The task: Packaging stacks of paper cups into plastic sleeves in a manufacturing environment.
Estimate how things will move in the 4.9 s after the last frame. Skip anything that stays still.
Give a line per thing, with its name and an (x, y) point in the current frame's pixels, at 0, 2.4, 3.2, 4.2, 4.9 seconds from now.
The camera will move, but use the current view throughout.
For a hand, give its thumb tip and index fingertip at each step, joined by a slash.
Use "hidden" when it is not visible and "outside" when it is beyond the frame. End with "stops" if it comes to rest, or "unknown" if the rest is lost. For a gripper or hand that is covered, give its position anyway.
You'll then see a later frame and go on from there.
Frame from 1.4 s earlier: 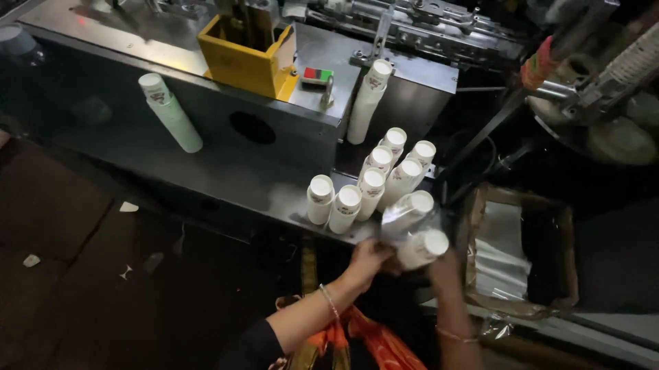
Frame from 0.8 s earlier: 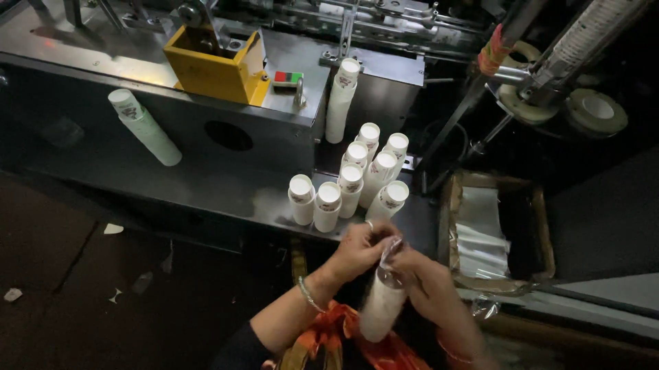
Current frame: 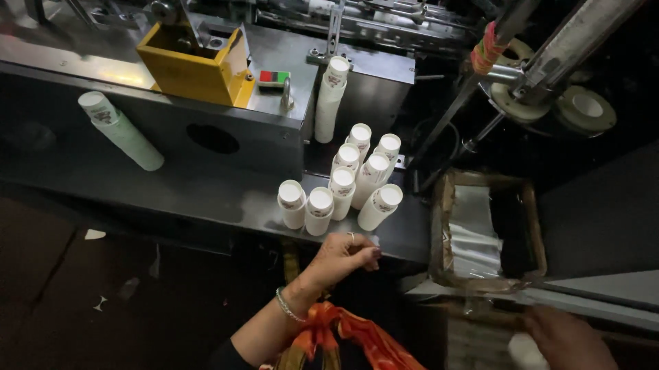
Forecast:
short stack of white paper cups: (379, 207) (379, 207) (391, 260) (423, 303) hidden
clear plastic sleeve: hidden hidden (401, 274) (426, 302) hidden
left hand: (377, 254)/(381, 258) (366, 281)/(371, 274) (357, 255)/(359, 254) (409, 287)/(410, 278) (350, 243)/(353, 247)
right hand: (518, 319)/(524, 323) (387, 255)/(389, 260) (392, 247)/(392, 240) (454, 306)/(456, 289) (468, 225)/(466, 219)

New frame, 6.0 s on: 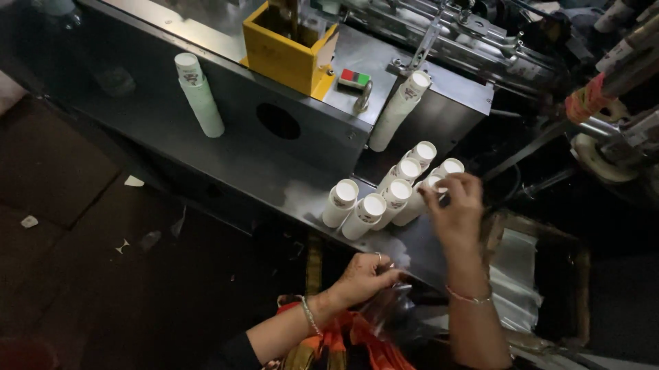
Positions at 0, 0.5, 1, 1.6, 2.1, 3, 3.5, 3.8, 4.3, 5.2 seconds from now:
short stack of white paper cups: (418, 201) (421, 232) (421, 232) (421, 232) (408, 283) (397, 331) hidden hidden hidden hidden
short stack of white paper cups: (392, 202) (392, 202) (392, 202) (392, 202) (392, 202) (392, 202) (392, 202) (392, 202) (392, 202) (394, 221)
clear plastic sleeve: (396, 311) (411, 310) (422, 312) (441, 274) (416, 284) (399, 329) hidden hidden hidden hidden
clear plastic sleeve: hidden hidden hidden hidden hidden hidden hidden (514, 266) (484, 306) (378, 298)
left hand: (398, 270)/(391, 272) (401, 298)/(414, 295) (406, 285)/(406, 286) (423, 261)/(427, 260) (380, 264)/(381, 261) (439, 318)/(441, 303) (427, 280)/(426, 283) (413, 274)/(411, 276) (429, 265)/(430, 265) (379, 279)/(376, 276)
right hand: (424, 191)/(441, 183) (439, 253)/(446, 238) (435, 286)/(430, 289) (447, 240)/(447, 244) (411, 255)/(410, 251) (431, 337)/(435, 318) (540, 333)/(535, 329) (503, 265)/(507, 255) (506, 286)/(502, 285) (385, 237)/(393, 221)

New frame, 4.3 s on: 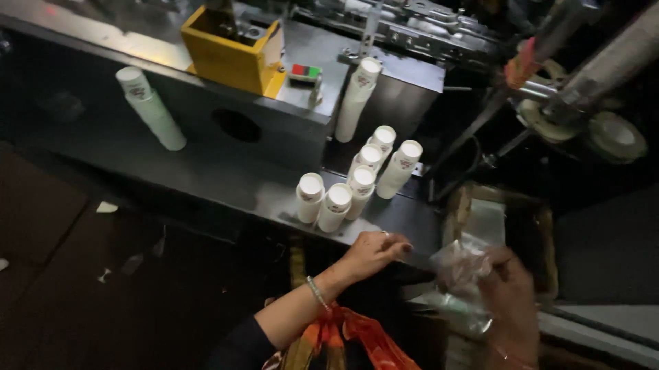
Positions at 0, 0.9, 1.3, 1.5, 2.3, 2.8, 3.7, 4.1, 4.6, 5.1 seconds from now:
short stack of white paper cups: (359, 192) (367, 209) (362, 219) (362, 219) (362, 219) (367, 223) (372, 305) (436, 301) hidden hidden
clear plastic sleeve: (460, 280) (359, 286) (366, 287) (372, 289) (384, 245) (390, 223) (380, 291) (441, 300) hidden hidden
left hand: (404, 247)/(406, 247) (358, 268)/(355, 265) (360, 272)/(370, 261) (370, 267)/(378, 253) (378, 295)/(372, 292) (345, 223)/(347, 218) (390, 283)/(394, 261) (401, 281)/(403, 272) (388, 266)/(388, 265) (393, 254)/(396, 257)
right hand: (478, 257)/(475, 257) (363, 226)/(369, 209) (381, 250)/(382, 233) (374, 277)/(368, 254) (370, 250)/(372, 253) (379, 217)/(379, 209) (417, 248)/(417, 246) (460, 319)/(461, 305) (479, 235)/(486, 235) (492, 245)/(489, 237)

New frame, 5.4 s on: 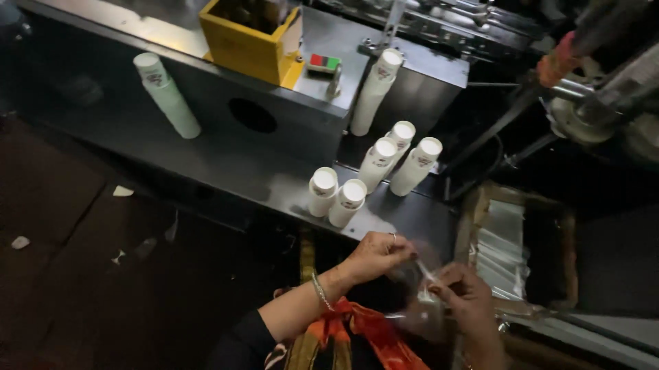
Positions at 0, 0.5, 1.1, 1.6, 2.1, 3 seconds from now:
short stack of white paper cups: (416, 166) (416, 166) (405, 165) (361, 212) stops
clear plastic sleeve: (422, 291) (403, 283) (380, 277) (382, 290) (380, 289) (385, 251)
left hand: (412, 257)/(412, 253) (369, 241)/(372, 245) (377, 261)/(374, 259) (366, 279)/(379, 271) (377, 268)/(381, 253) (369, 252)/(374, 250)
right hand: (438, 286)/(440, 286) (429, 286)/(439, 289) (405, 176)/(425, 160) (383, 234)/(380, 211) (387, 269)/(388, 269) (393, 221)/(392, 225)

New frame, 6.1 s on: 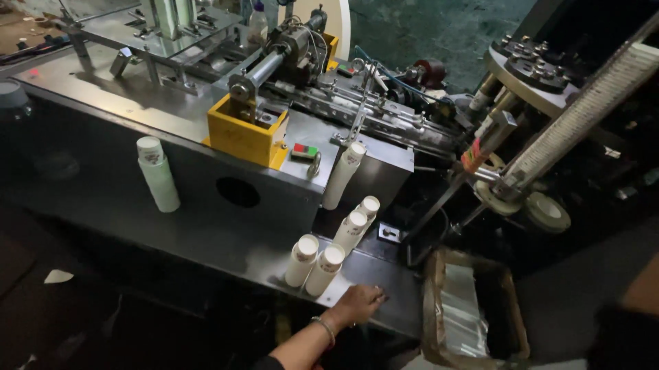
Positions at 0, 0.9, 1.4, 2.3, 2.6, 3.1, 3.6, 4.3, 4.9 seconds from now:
long stack of white paper cups: hidden (416, 296) (386, 291) (362, 274) (365, 273) (406, 264) (381, 312) (343, 286) (343, 286)
left hand: (387, 300)/(382, 299) (344, 305)/(333, 284) (353, 322)/(346, 298) (330, 306)/(334, 297) (334, 303)/(341, 292) (335, 297)/(341, 291) (338, 301)/(341, 295) (314, 314)/(311, 317) (305, 313)/(310, 303)

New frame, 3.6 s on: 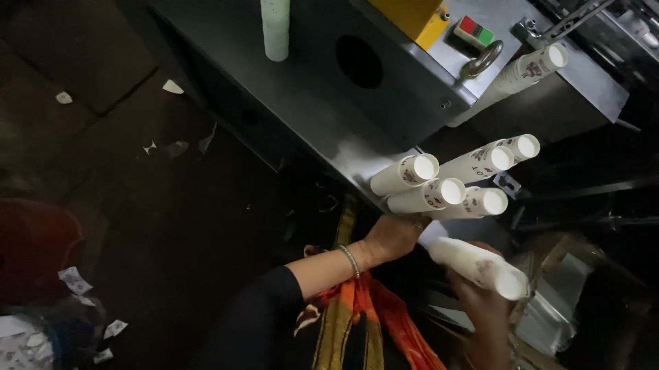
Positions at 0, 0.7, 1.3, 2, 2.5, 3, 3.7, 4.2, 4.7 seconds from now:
long stack of white paper cups: (478, 266) (439, 216) stops
tall stack of white paper cups: (512, 82) (512, 82) (512, 74) (509, 219) (581, 252) (539, 234) (538, 221) (533, 213) (571, 236)
left hand: (422, 226)/(427, 221) (388, 225)/(383, 226) (383, 223)/(391, 215) (390, 230)/(399, 224) (394, 233)/(398, 225) (411, 229)/(423, 222) (414, 227)/(439, 221) (416, 222)/(441, 216) (427, 222)/(439, 216)
right hand: (449, 269)/(470, 247) (448, 233)/(454, 219) (529, 71)/(533, 62) (509, 228)/(518, 211) (485, 244)/(500, 231) (456, 239)/(478, 212) (453, 230)/(474, 212) (449, 223)/(469, 207) (493, 228)/(508, 213)

